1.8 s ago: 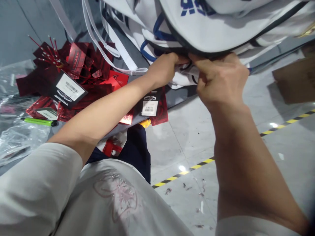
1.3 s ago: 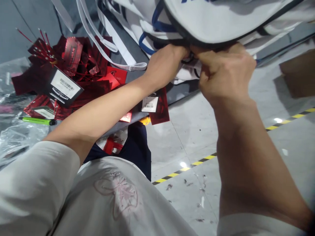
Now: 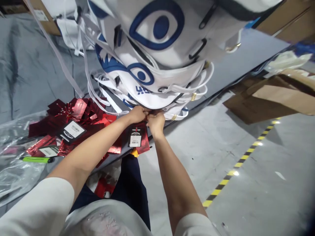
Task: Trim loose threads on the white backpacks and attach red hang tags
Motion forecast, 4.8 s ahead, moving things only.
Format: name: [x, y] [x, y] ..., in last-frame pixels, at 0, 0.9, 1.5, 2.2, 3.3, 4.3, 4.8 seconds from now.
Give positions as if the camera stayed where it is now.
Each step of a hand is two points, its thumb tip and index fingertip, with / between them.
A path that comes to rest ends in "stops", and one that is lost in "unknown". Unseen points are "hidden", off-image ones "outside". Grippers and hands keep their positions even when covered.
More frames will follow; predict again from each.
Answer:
red hang tag with barcode label: [138, 138] [140, 136] [141, 132] [143, 131] [144, 134] stops
left hand: [146, 114]/[153, 114] [144, 121]/[148, 119] [146, 121]/[148, 122] [146, 119]/[147, 119] stops
right hand: [152, 115]/[151, 112] [148, 120]/[152, 119] [149, 116]/[153, 119] [152, 116]/[154, 118] [152, 113]/[153, 117] stops

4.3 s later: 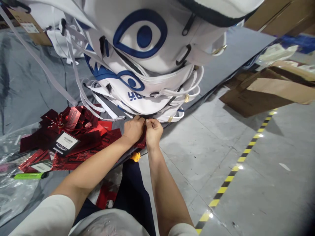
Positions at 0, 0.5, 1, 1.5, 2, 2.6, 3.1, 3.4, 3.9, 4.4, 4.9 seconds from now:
red hang tag with barcode label: [142, 140] [141, 141] [141, 144] hidden hidden hidden hidden hidden hidden hidden [130, 139]
left hand: [143, 122]/[142, 123] [141, 122]/[142, 123] [144, 122]/[144, 121] [143, 122]/[143, 121] [142, 122]/[143, 122] [141, 122]/[142, 123] [142, 123]/[143, 123] [142, 122]/[143, 121] [141, 123]/[143, 123] [136, 126]/[140, 117] [66, 126]/[66, 121]

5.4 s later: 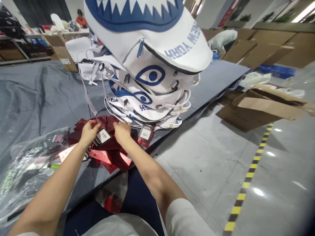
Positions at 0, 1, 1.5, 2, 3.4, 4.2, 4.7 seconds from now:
red hang tag with barcode label: [99, 125] [106, 126] [128, 141] [136, 131] [143, 129] [149, 133] [141, 130]
left hand: [101, 124]/[98, 123] [101, 119]/[101, 114] [133, 126]/[135, 124] [143, 114]/[146, 112] [155, 117]/[157, 117] [154, 123]/[155, 123] [157, 121]/[158, 121]
right hand: [117, 126]/[114, 127] [122, 126]/[120, 129] [155, 119]/[157, 120] [167, 107]/[163, 108] [167, 116]/[165, 118] [160, 121]/[162, 119] [159, 120]/[163, 118]

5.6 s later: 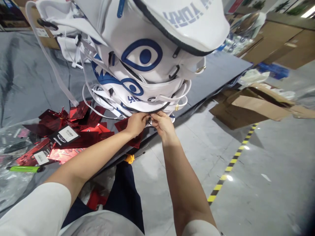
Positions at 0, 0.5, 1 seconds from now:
red hang tag with barcode label: [125, 127] [128, 132] [134, 131]
left hand: [147, 116]/[151, 116] [147, 117]/[145, 117] [148, 117]/[147, 117]

